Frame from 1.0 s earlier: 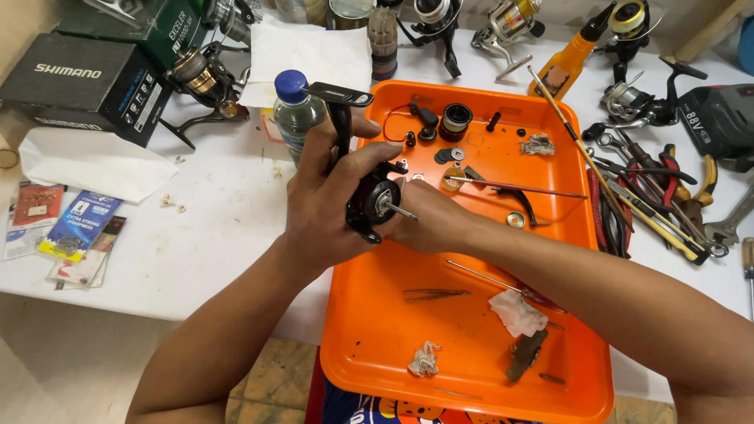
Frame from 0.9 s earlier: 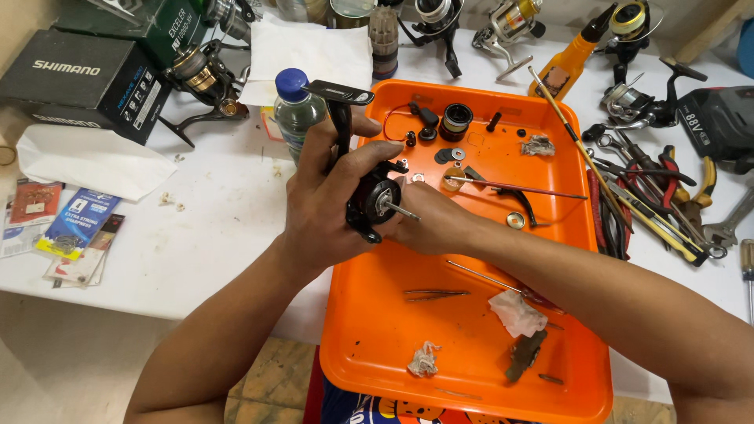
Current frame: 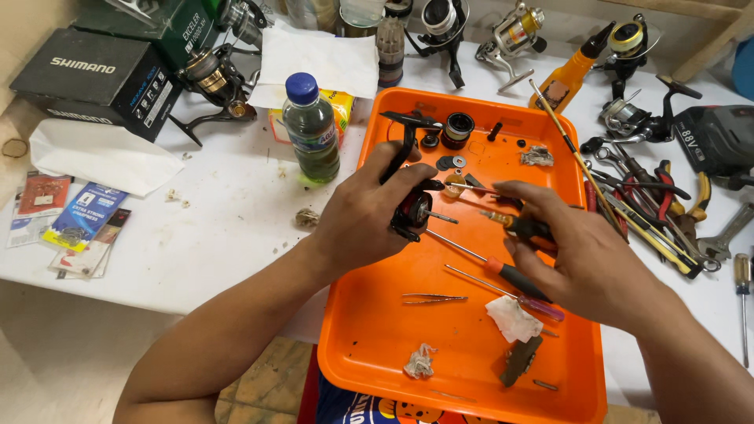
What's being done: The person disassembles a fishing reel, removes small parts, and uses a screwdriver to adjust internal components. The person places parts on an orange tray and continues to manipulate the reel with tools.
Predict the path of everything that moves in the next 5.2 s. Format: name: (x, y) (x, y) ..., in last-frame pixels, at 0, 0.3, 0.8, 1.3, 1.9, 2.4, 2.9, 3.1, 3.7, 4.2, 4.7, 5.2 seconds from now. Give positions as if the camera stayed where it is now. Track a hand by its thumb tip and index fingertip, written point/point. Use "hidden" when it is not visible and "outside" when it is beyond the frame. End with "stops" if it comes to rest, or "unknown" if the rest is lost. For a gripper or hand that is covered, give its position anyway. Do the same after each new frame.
black spinning reel body: (406, 198) (414, 202) (413, 200) (412, 201) (412, 203) (414, 202) (413, 202) (414, 202) (414, 201) (412, 200) (412, 200) (392, 186)
black and yellow screwdriver: (518, 225) (493, 249) (484, 241) (483, 240) (479, 239) (481, 240) (481, 240) (484, 239) (484, 240) (482, 235) (481, 235) (491, 238)
left hand: (413, 204)/(428, 171) (421, 196)/(436, 176) (417, 195)/(436, 174) (419, 195)/(434, 172) (418, 190)/(431, 171) (430, 192)/(434, 173) (431, 193)/(435, 175) (430, 194)/(431, 174) (429, 193)/(434, 174) (425, 191)/(430, 172) (426, 192)/(430, 172) (409, 179)/(414, 152)
right hand: (517, 249)/(497, 186) (505, 264)/(494, 240) (491, 256)/(485, 234) (488, 254)/(483, 233) (493, 241)/(479, 231) (508, 240)/(490, 223) (513, 237)/(493, 214) (482, 252)/(493, 202) (511, 234)/(484, 202) (507, 235)/(485, 200) (480, 242)/(476, 208) (489, 254)/(480, 224)

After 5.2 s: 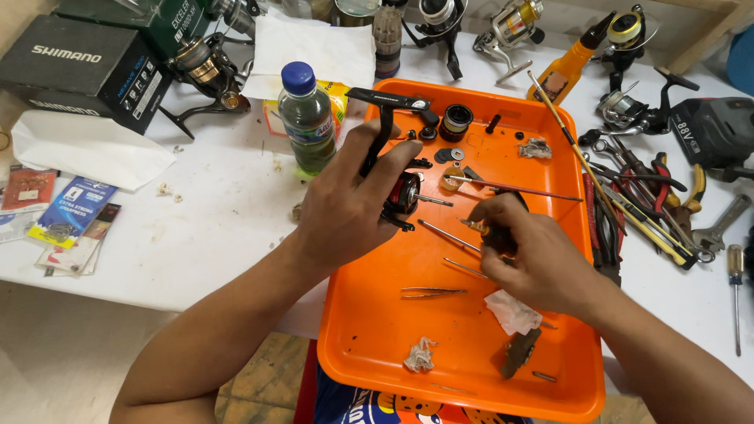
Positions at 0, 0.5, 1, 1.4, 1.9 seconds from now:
black and yellow screwdriver: (492, 233) (483, 251) (462, 246) hidden hidden
long screwdriver with red and black handle: (476, 249) (455, 229) (451, 218) hidden hidden
right hand: (490, 250)/(481, 219) (477, 256)/(469, 238) (465, 253)/(460, 239) (408, 232)/(419, 220) (409, 217)/(417, 215)

